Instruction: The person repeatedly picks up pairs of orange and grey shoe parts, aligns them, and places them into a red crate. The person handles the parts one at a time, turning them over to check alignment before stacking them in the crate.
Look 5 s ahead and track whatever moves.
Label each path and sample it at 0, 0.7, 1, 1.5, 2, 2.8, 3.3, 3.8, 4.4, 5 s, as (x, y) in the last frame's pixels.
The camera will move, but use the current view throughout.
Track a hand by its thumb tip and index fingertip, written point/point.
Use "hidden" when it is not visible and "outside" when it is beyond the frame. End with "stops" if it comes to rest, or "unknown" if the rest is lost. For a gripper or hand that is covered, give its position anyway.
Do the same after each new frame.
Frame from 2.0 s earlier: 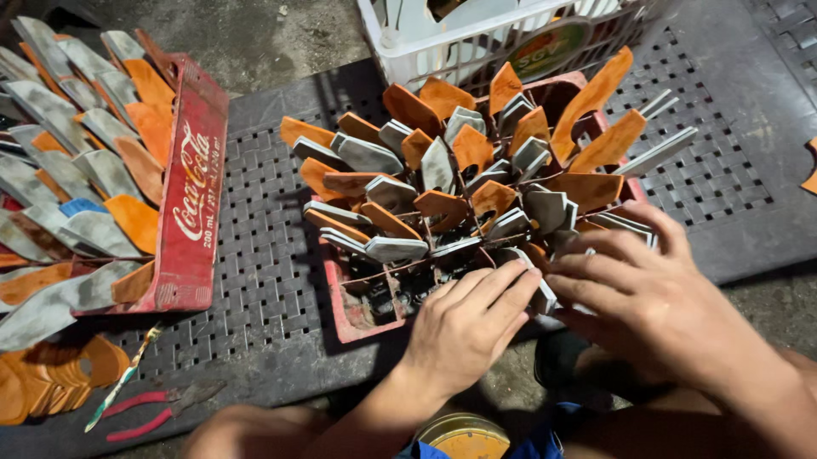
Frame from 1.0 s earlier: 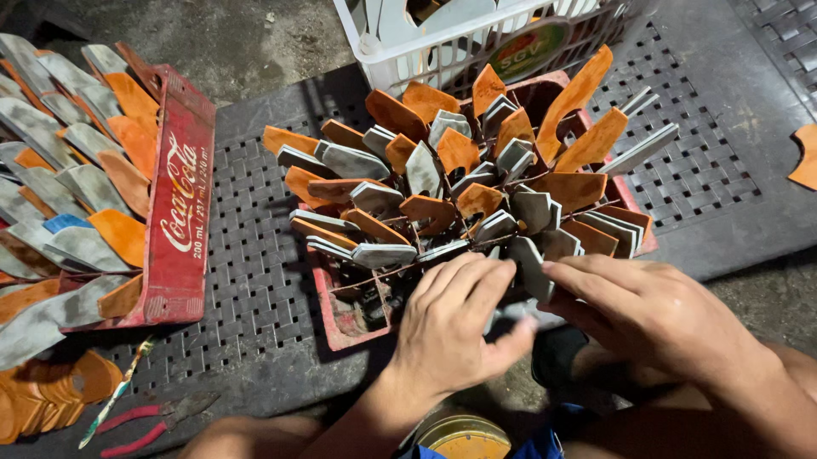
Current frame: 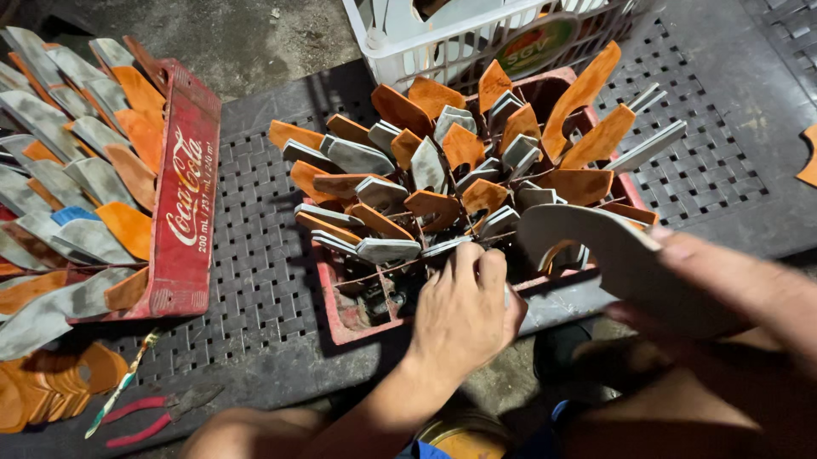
grey and orange curved shoe part stack: (619, 265) (514, 253) (488, 249) (484, 274) (491, 274) (487, 293) (515, 305) (488, 269) (513, 300) (531, 314)
left hand: (513, 285)/(496, 259) (497, 279)/(495, 238) (495, 289)/(500, 263) (485, 305)/(511, 292) (490, 304)/(516, 292) (488, 317)/(510, 309) (502, 330)/(529, 313) (480, 313)/(495, 285) (523, 344)/(534, 328) (515, 362)/(528, 340)
right hand: (633, 317)/(639, 237) (547, 267)/(533, 192) (513, 255)/(494, 179) (484, 286)/(471, 155) (503, 290)/(484, 158) (490, 301)/(468, 223) (515, 308)/(516, 247) (504, 237)/(469, 200) (543, 154)/(512, 240) (580, 148)/(540, 242)

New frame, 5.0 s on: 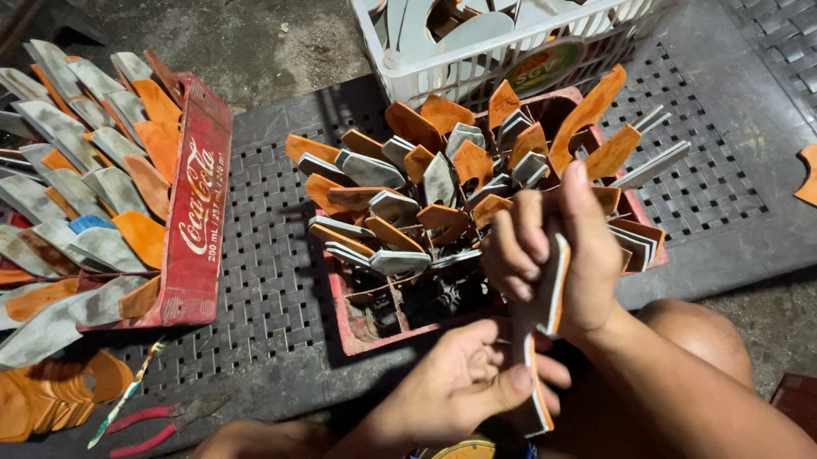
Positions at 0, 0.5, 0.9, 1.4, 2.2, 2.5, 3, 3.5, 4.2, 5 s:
grey and orange curved shoe part stack: (539, 325) (380, 271) (431, 276) (487, 296) (480, 301) (475, 305) (488, 308) (490, 304) (541, 312) (522, 271)
grey curved shoe part: hidden (516, 296) (530, 278) (521, 293) (489, 301) (481, 304) (494, 308) (497, 304) (551, 312) (524, 275)
left hand: (523, 374)/(535, 351) (409, 288)/(409, 252) (436, 295)/(435, 256) (488, 318)/(498, 286) (483, 323)/(491, 289) (482, 322)/(489, 297) (493, 339)/(501, 295) (498, 338)/(507, 316) (511, 350)/(537, 347) (429, 298)/(494, 350)
right hand: (585, 165)/(547, 255) (548, 343)/(514, 261) (555, 322)/(529, 239) (535, 307)/(515, 242) (489, 301)/(469, 240) (473, 291)/(454, 248) (494, 307)/(478, 197) (483, 270)/(458, 233) (622, 140)/(557, 250) (554, 248)/(523, 222)

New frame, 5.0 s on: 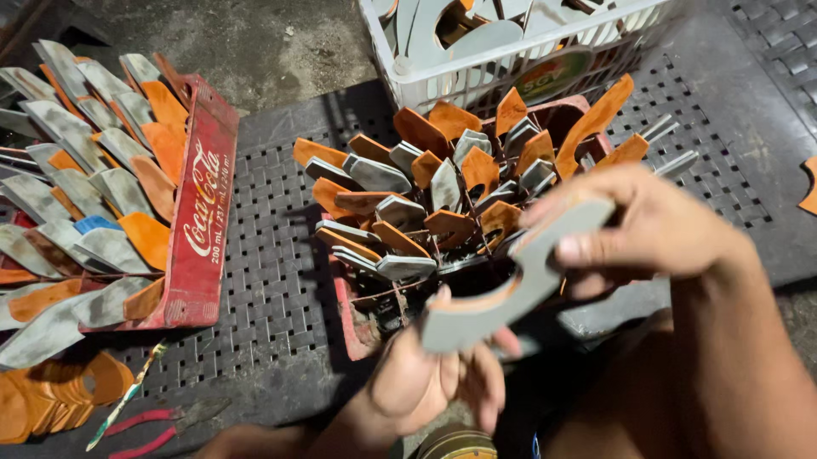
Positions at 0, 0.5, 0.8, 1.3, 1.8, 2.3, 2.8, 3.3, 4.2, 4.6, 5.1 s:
grey and orange curved shoe part stack: (648, 245) (648, 245) (648, 245) (682, 239) (671, 311) (485, 291) (457, 296) (460, 307) (470, 302) (473, 305) (518, 323)
left hand: (437, 299)/(501, 352) (519, 354)/(525, 379) (531, 367)/(532, 385) (543, 381)/(540, 396) (535, 353)/(510, 285) (483, 313)/(486, 277) (479, 308)/(492, 292) (486, 317)/(500, 302) (495, 335)/(507, 318) (495, 337)/(507, 312) (518, 364)/(535, 338)
right hand: (563, 251)/(531, 225) (633, 159)/(635, 149) (686, 281)/(640, 215) (680, 272)/(658, 220) (672, 339)/(644, 263) (514, 290)/(482, 228) (482, 263)/(467, 194) (471, 318)/(455, 199) (484, 300)/(473, 186) (484, 299)/(460, 215) (541, 177)/(515, 257)

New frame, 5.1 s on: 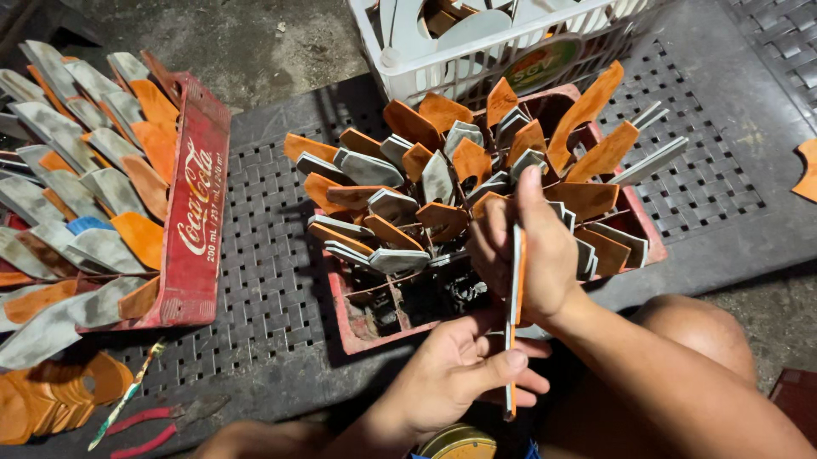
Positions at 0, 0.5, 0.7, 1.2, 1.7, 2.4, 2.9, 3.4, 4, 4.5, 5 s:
grey and orange curved shoe part stack: (514, 312) (518, 344) (488, 316) (469, 298) (493, 301) (480, 298) (491, 306) (488, 314) (500, 315) (538, 331) (526, 249)
grey curved shoe part: (622, 245) (622, 245) (622, 245) (636, 235) (553, 282) (491, 298) (499, 306) (495, 314) (508, 315) (549, 331) (530, 252)
left hand: (516, 355)/(533, 329) (510, 344)/(517, 323) (491, 329)/(502, 310) (476, 311)/(490, 295) (488, 315)/(497, 286) (471, 311)/(477, 275) (496, 330)/(505, 311) (494, 329)/(506, 312) (518, 354)/(531, 329) (529, 378)/(536, 381) (400, 292)/(493, 330)
right hand: (537, 167)/(512, 248) (557, 206)/(500, 263) (611, 246)/(616, 162) (653, 265)/(629, 213) (572, 292)/(564, 228) (492, 285)/(479, 234) (499, 250)/(487, 229) (473, 330)/(456, 211) (503, 327)/(474, 220) (566, 173)/(534, 260) (566, 229)/(539, 214)

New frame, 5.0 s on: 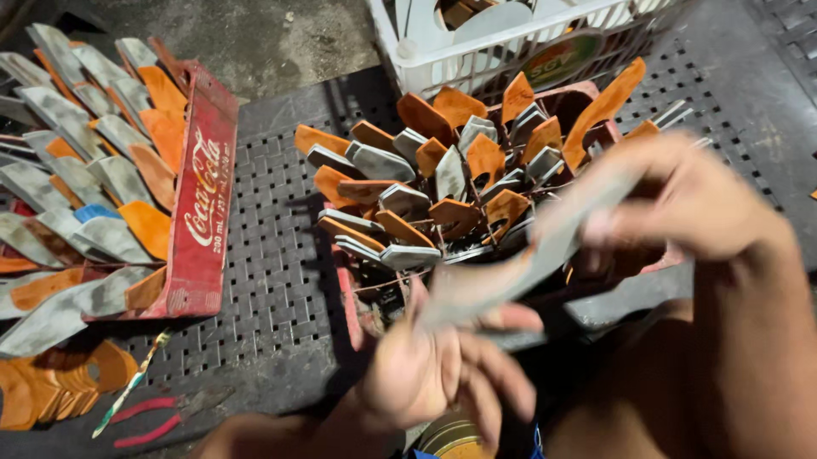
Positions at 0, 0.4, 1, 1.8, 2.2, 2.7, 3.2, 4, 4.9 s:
grey and orange curved shoe part stack: (626, 253) (626, 253) (614, 256) (542, 306) (483, 269) (478, 272) (481, 289) (485, 297) (556, 321)
left hand: (413, 290)/(507, 331) (523, 350)/(537, 369) (541, 378)/(548, 388) (510, 324)/(490, 257) (484, 306)/(475, 267) (493, 307)/(486, 271) (496, 325)/(496, 282) (500, 330)/(497, 296) (549, 366)/(553, 341)
right hand: (585, 229)/(556, 213) (646, 187)/(627, 148) (604, 288)/(597, 236) (587, 331)/(577, 243) (524, 275)/(506, 194) (502, 263)/(493, 165) (489, 288)/(474, 176) (493, 247)/(475, 210) (619, 198)/(562, 266)

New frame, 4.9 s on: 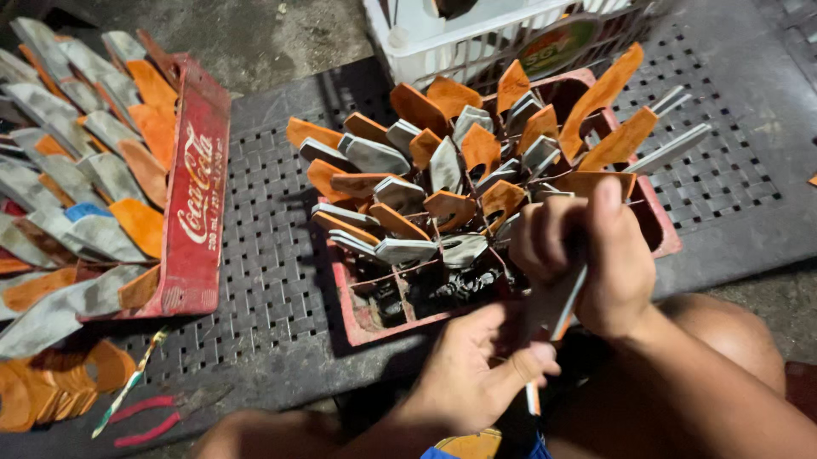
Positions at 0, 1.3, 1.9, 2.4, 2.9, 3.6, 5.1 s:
grey and orange curved shoe part stack: (549, 312) (494, 297) (485, 299) (490, 316) (494, 302) (516, 347) hidden
grey curved shoe part: hidden (510, 293) (495, 298) (498, 315) (504, 301) (522, 347) hidden
left hand: (544, 358)/(549, 333) (497, 312)/(506, 283) (492, 316)/(502, 312) (499, 325)/(506, 314) (511, 337)/(519, 320) (510, 324)/(519, 340) (530, 374)/(530, 378)
right hand: (614, 187)/(556, 258) (516, 286)/(498, 226) (494, 333)/(480, 194) (491, 323)/(467, 206) (501, 274)/(480, 230) (559, 198)/(510, 282) (673, 167)/(699, 144)

